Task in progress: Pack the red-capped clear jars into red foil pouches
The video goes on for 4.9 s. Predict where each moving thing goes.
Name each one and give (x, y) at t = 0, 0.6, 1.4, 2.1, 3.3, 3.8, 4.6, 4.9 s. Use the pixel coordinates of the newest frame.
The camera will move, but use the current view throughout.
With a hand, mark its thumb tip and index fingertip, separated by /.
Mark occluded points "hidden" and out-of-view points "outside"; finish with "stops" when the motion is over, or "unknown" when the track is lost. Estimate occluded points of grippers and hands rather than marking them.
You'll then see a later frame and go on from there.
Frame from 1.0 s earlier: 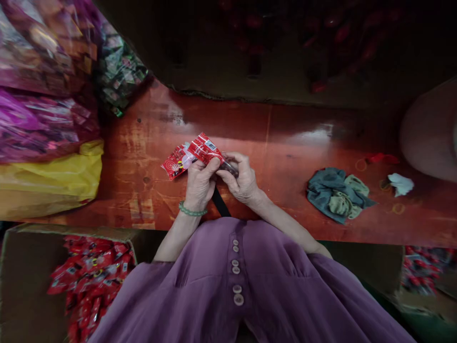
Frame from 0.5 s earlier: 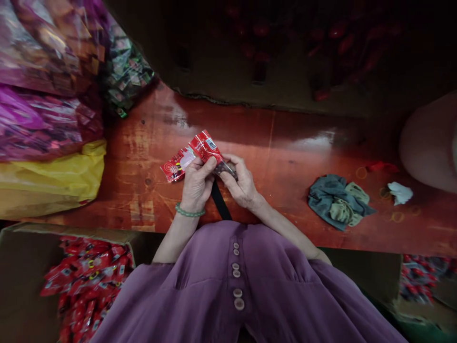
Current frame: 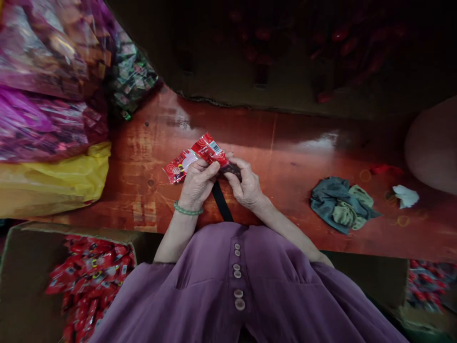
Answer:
red foil pouch: (211, 152) (216, 154) (211, 165) (206, 163) (218, 165) (224, 164) (221, 179) (201, 195)
red-capped clear jar: (230, 170) (235, 167) (232, 174) (230, 175) (236, 174) (243, 173) hidden hidden
left hand: (223, 162)/(224, 156) (236, 164)/(233, 156) (225, 168)/(223, 162) (218, 170)/(218, 163) (233, 172)/(228, 164) (228, 171)/(227, 165) (232, 189)/(234, 185) (214, 204)/(214, 194)
right hand: (226, 175)/(226, 158) (234, 169)/(232, 166) (227, 179)/(224, 168) (225, 181)/(223, 171) (230, 179)/(226, 168) (230, 180)/(231, 172) (230, 196)/(239, 187) (217, 212)/(224, 198)

